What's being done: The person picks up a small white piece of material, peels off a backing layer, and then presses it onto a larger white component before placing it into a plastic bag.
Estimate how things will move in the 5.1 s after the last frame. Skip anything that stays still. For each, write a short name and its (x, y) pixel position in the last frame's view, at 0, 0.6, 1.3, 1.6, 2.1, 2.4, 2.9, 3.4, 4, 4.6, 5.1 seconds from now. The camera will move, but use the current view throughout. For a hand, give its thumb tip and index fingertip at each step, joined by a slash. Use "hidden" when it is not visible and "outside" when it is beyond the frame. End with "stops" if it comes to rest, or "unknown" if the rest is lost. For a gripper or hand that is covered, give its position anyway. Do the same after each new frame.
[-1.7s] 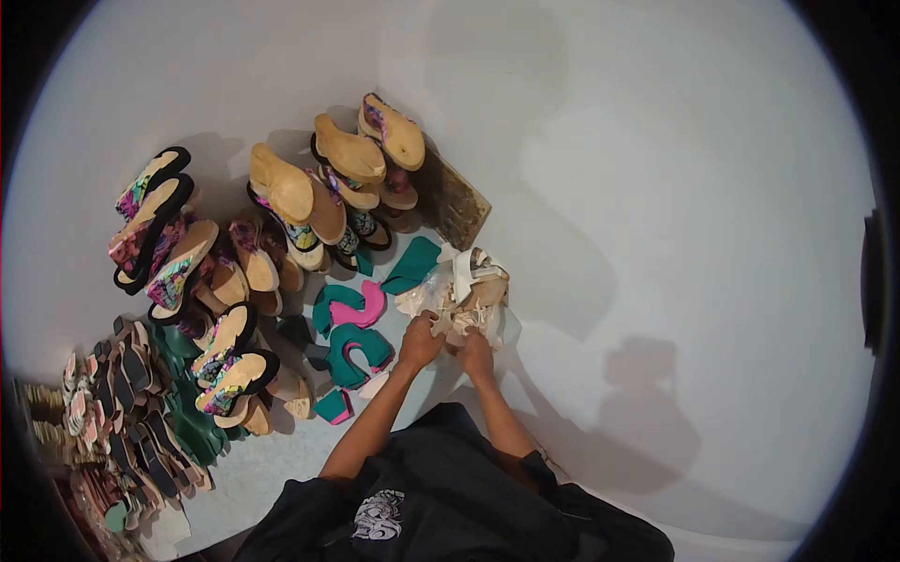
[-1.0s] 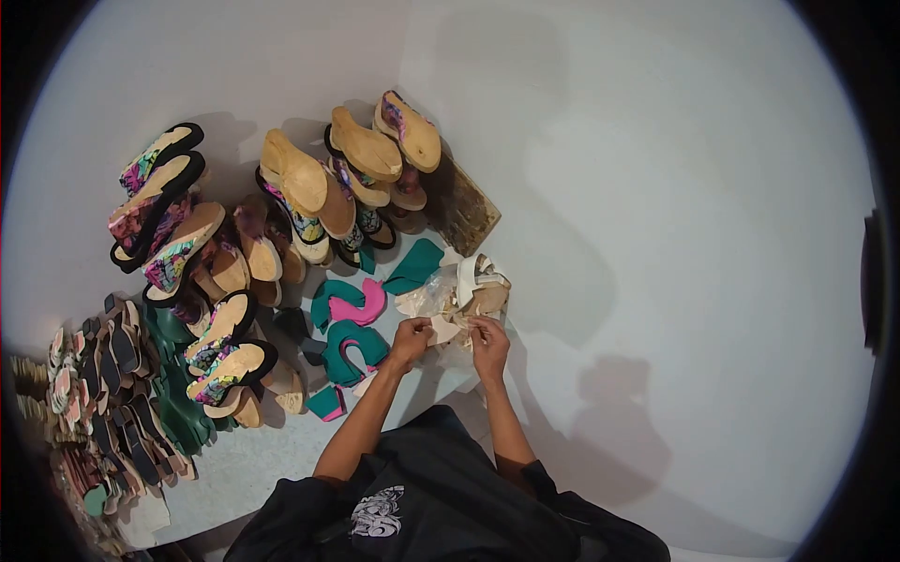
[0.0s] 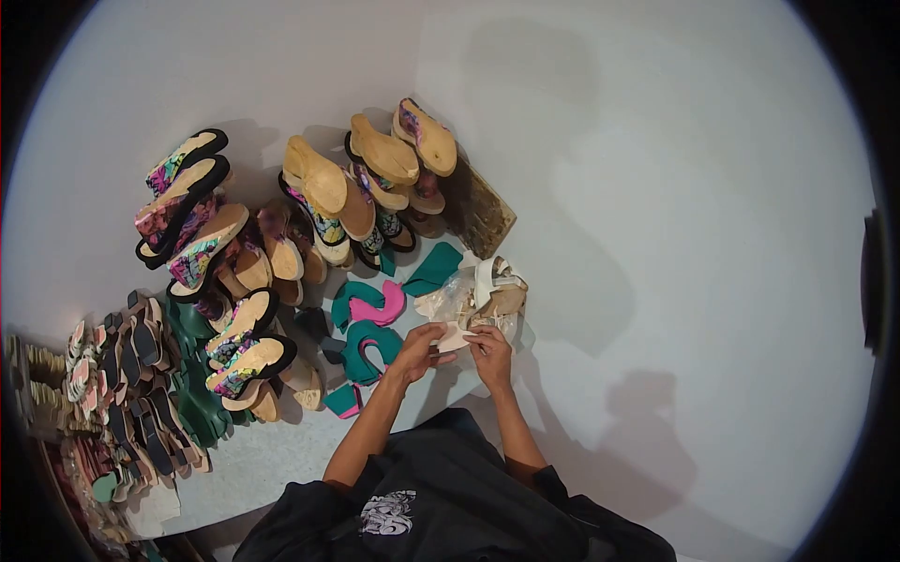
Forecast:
small cream T-shaped piece: (451, 339) (448, 332) (444, 332) (419, 362) (381, 379) (384, 395) (381, 391) (382, 390) (382, 382) stops
left hand: (444, 331)/(449, 328) (446, 344)/(441, 319) (443, 340)/(437, 314) (420, 357)/(424, 318) (380, 381)/(377, 368) (379, 394)/(375, 385) (376, 396)/(373, 392) (376, 397)/(369, 390) (377, 402)/(375, 400) (455, 332)/(454, 330) (449, 331)/(449, 320)
right hand: (472, 343)/(466, 336) (464, 340)/(469, 319) (461, 341)/(464, 329) (437, 353)/(437, 343) (404, 372)/(404, 357) (405, 381)/(400, 374) (401, 377)/(398, 370) (402, 379)/(403, 364) (403, 381)/(406, 365) (477, 339)/(476, 323) (490, 318)/(491, 308)

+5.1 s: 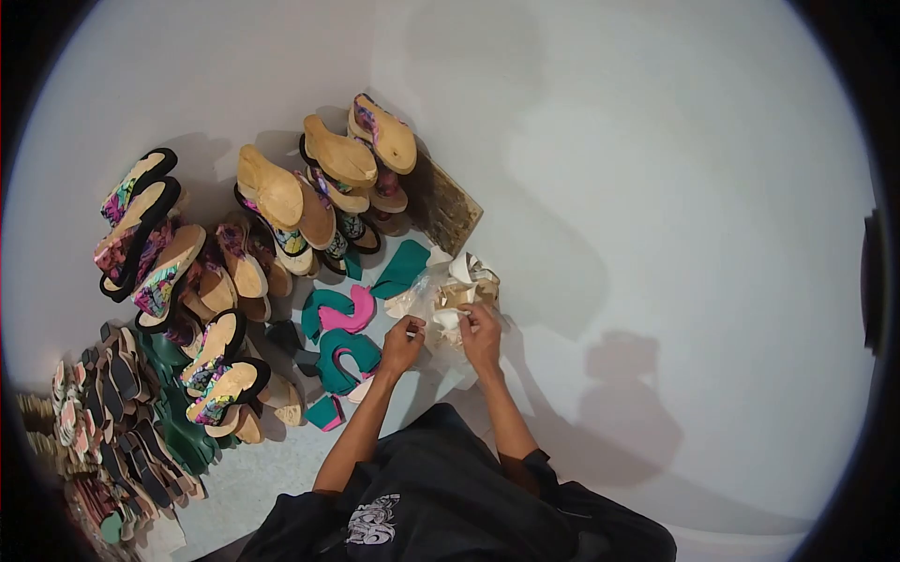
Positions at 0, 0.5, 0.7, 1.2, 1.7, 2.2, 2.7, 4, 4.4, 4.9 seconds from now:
bundle of white and tan straps: (467, 288) (457, 289) (456, 279) (461, 266) (437, 212) (404, 253) stops
left hand: (423, 335)/(421, 323) (443, 306)/(446, 281) (464, 286)/(466, 273) (460, 308)/(453, 267) (431, 233)/(430, 209) (427, 322)/(428, 309) (436, 372)/(439, 358) (440, 339)/(437, 337) (444, 329)/(429, 304) (438, 325)/(436, 324)
right hand: (463, 319)/(463, 309) (473, 311)/(488, 287) (486, 311)/(501, 287) (472, 285)/(473, 277) (474, 304)/(493, 280) (444, 366)/(445, 355) (447, 334)/(460, 303) (483, 310)/(487, 307) (470, 314)/(471, 311) (464, 319)/(468, 311)

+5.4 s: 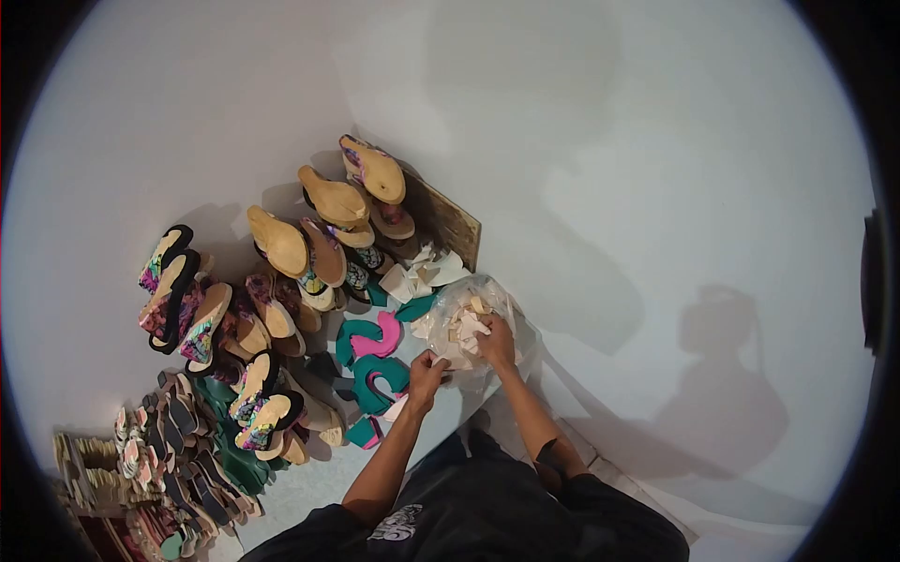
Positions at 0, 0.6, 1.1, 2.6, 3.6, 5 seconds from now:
stack of cream T-shaped pieces: (442, 360) (439, 367) (434, 351) (435, 348) (439, 339) (448, 344)
left hand: (447, 360)/(442, 364) (445, 365)/(439, 368) (440, 354)/(433, 356) (443, 354)/(438, 349) (436, 350)/(429, 347) (440, 350)/(445, 340)
right hand: (479, 332)/(486, 322) (478, 337)/(483, 330) (482, 330)/(483, 320) (478, 325)/(482, 322) (457, 334)/(457, 321) (467, 332)/(472, 324)

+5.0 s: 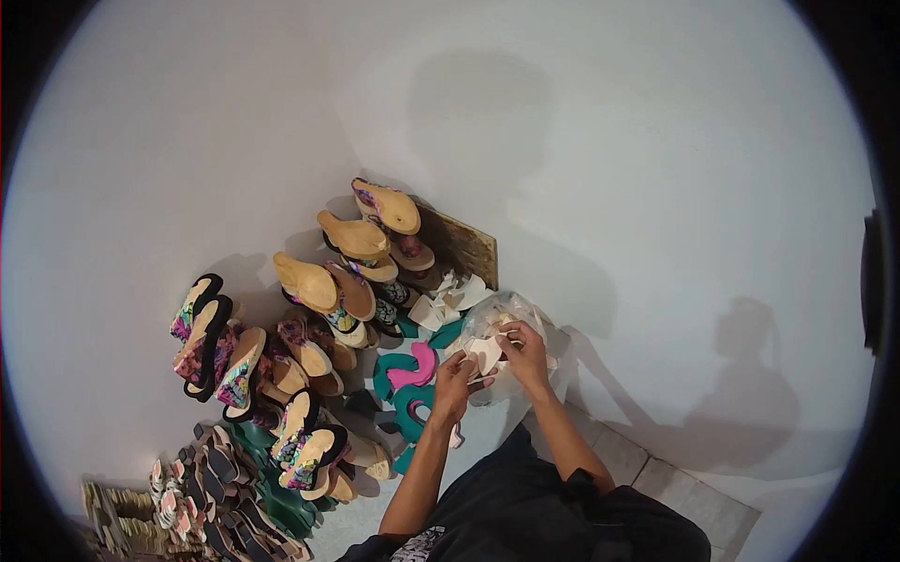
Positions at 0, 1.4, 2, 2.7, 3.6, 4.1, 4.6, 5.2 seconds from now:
stack of cream T-shaped pieces: (482, 353) (479, 341) (480, 351) (469, 353) (470, 355) (471, 351) (468, 351) (427, 392)
left hand: (476, 359)/(479, 349) (476, 358)/(466, 345) (475, 372)/(467, 360) (466, 370)/(462, 362) (469, 365)/(468, 356) (465, 361)/(469, 352) (473, 363)/(467, 351) (448, 386)/(448, 373)
right hand: (499, 338)/(502, 331) (492, 353)/(491, 337) (512, 349)/(523, 335) (512, 340)/(516, 337) (491, 350)/(487, 339) (490, 346)/(492, 337) (487, 346)/(493, 328) (461, 382)/(459, 371)

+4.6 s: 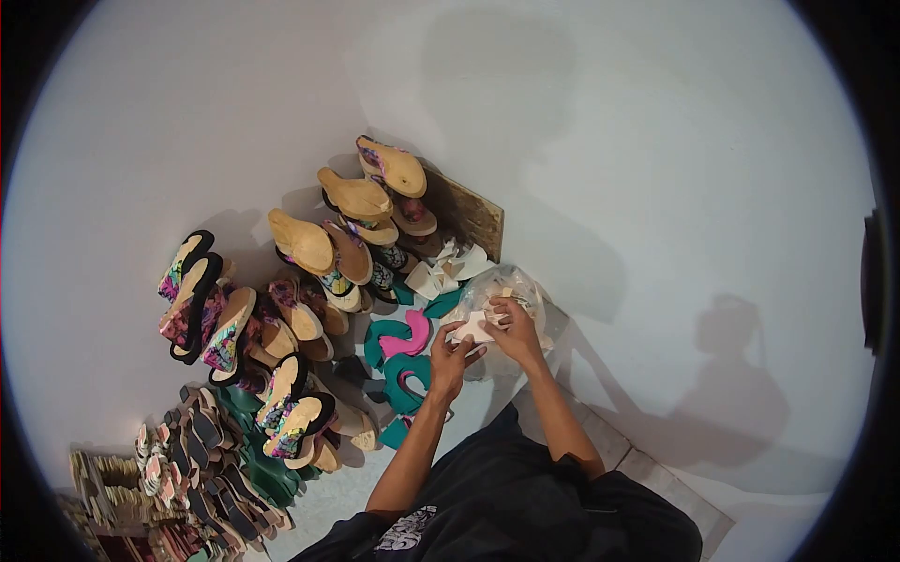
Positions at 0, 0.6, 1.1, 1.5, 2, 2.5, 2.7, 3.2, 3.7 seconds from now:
stack of cream T-shaped pieces: (474, 329) (427, 370) (385, 390) (400, 414) (413, 410) stops
left hand: (471, 337)/(465, 324) (443, 360)/(444, 346) (423, 383)/(413, 367) (419, 409)/(422, 391) (419, 418)/(415, 408) (423, 421)/(416, 413) (425, 418)/(419, 414) (440, 391)/(433, 384) (495, 324)/(493, 319)
right hand: (487, 321)/(494, 303) (457, 357)/(456, 344) (441, 382)/(435, 359) (436, 389)/(434, 377) (444, 396)/(447, 392) (444, 396)/(445, 386) (446, 399)/(447, 389) (453, 385)/(450, 372) (515, 319)/(512, 315)

